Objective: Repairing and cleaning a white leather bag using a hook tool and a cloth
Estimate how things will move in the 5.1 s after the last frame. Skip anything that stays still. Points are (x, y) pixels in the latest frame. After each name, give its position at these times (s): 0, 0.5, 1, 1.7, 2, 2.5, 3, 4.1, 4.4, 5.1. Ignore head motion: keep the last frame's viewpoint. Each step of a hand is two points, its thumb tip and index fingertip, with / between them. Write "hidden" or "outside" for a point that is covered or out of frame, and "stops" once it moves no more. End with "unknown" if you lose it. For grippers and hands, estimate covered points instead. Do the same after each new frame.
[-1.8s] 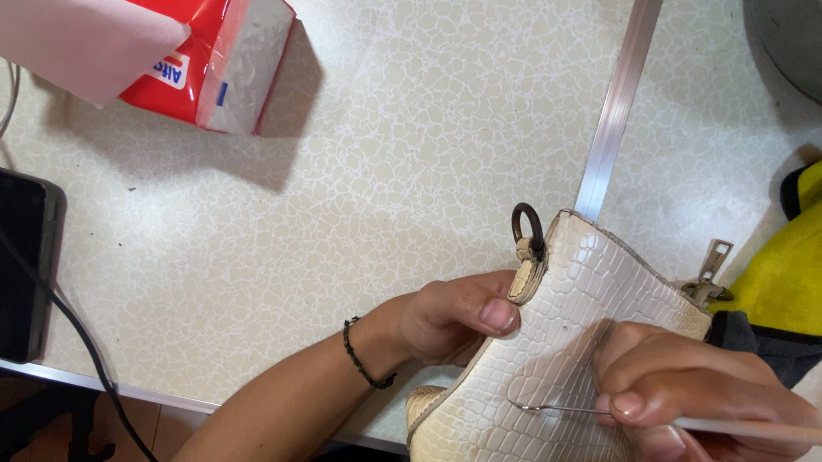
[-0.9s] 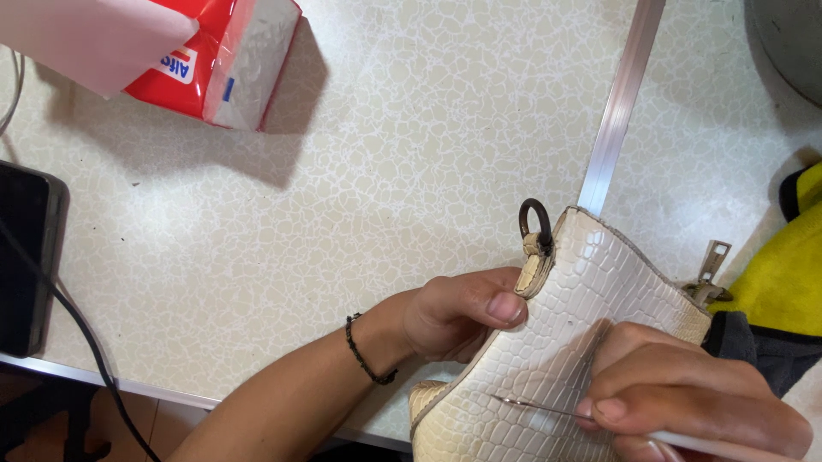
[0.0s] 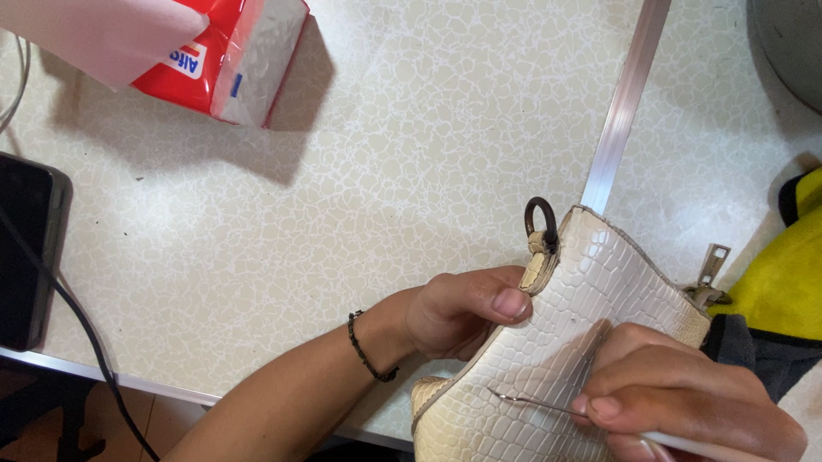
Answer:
white crocodile-pattern leather bag: (569, 353) (570, 353) (547, 381) (542, 370) stops
white-handled metal hook tool: (655, 436) (658, 435) (660, 342) (641, 313) (645, 316) (648, 318) (649, 320) (658, 346) (652, 345) (650, 341)
left hand: (518, 308)/(551, 340) (520, 308)/(562, 340) (532, 300)/(559, 347) (539, 293)/(575, 335) stops
right hand: (617, 442)/(593, 401) (619, 438)/(595, 403) (673, 358)/(661, 327) (626, 325)/(666, 307) (627, 327)/(667, 310) (631, 330)/(672, 316) (631, 328)/(673, 318) (654, 349)/(696, 344) (650, 350)/(687, 348) (642, 349)/(686, 343)

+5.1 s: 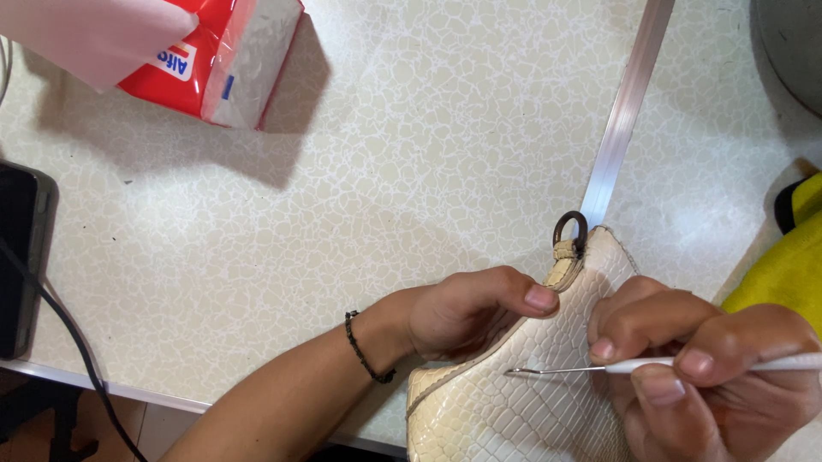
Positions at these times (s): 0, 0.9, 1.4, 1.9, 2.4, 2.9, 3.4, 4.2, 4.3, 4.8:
white crocodile-pattern leather bag: (554, 384) (554, 384) (554, 384) (554, 384) (554, 384) (556, 385) (559, 384) (564, 382) (564, 382) (566, 372)
white-handled metal hook tool: (665, 363) (666, 364) (667, 366) (666, 365) (667, 364) (669, 364) (720, 284) (681, 374) (690, 386) (590, 449)
left hand: (543, 303)/(582, 347) (544, 301)/(583, 347) (543, 303)/(581, 345) (543, 302)/(581, 347) (542, 303)/(585, 346) (544, 302)/(583, 344) (545, 303)/(588, 348) (548, 302)/(584, 348) (549, 302)/(588, 347) (552, 308)/(596, 357)
right hand: (656, 371)/(704, 367) (659, 374)/(703, 370) (657, 374)/(700, 368) (656, 374)/(700, 367) (658, 372)/(702, 365) (656, 369)/(703, 364) (731, 347)/(805, 190) (685, 391)/(679, 361) (680, 399)/(688, 381) outside

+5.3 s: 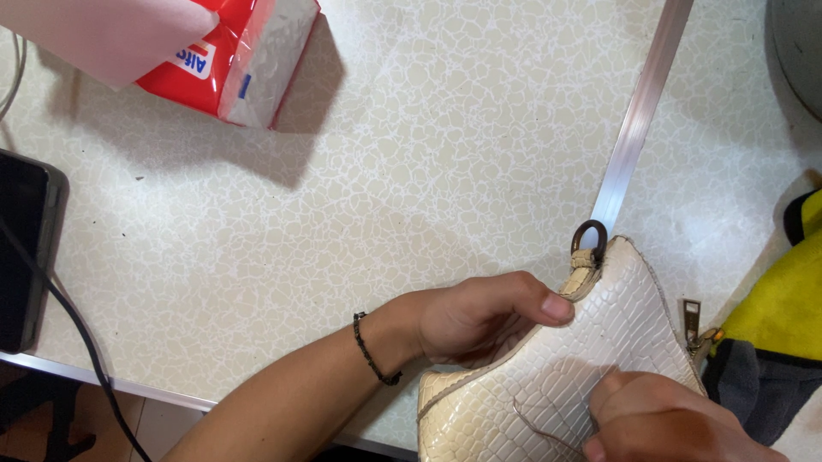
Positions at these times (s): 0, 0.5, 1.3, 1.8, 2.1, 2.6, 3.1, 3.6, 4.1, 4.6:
right hand: outside/(595, 460) outside/(600, 461) outside outside/(603, 455) outside/(603, 453) outside/(598, 455) outside/(597, 459) outside/(604, 455) outside/(627, 460) outside/(623, 458)

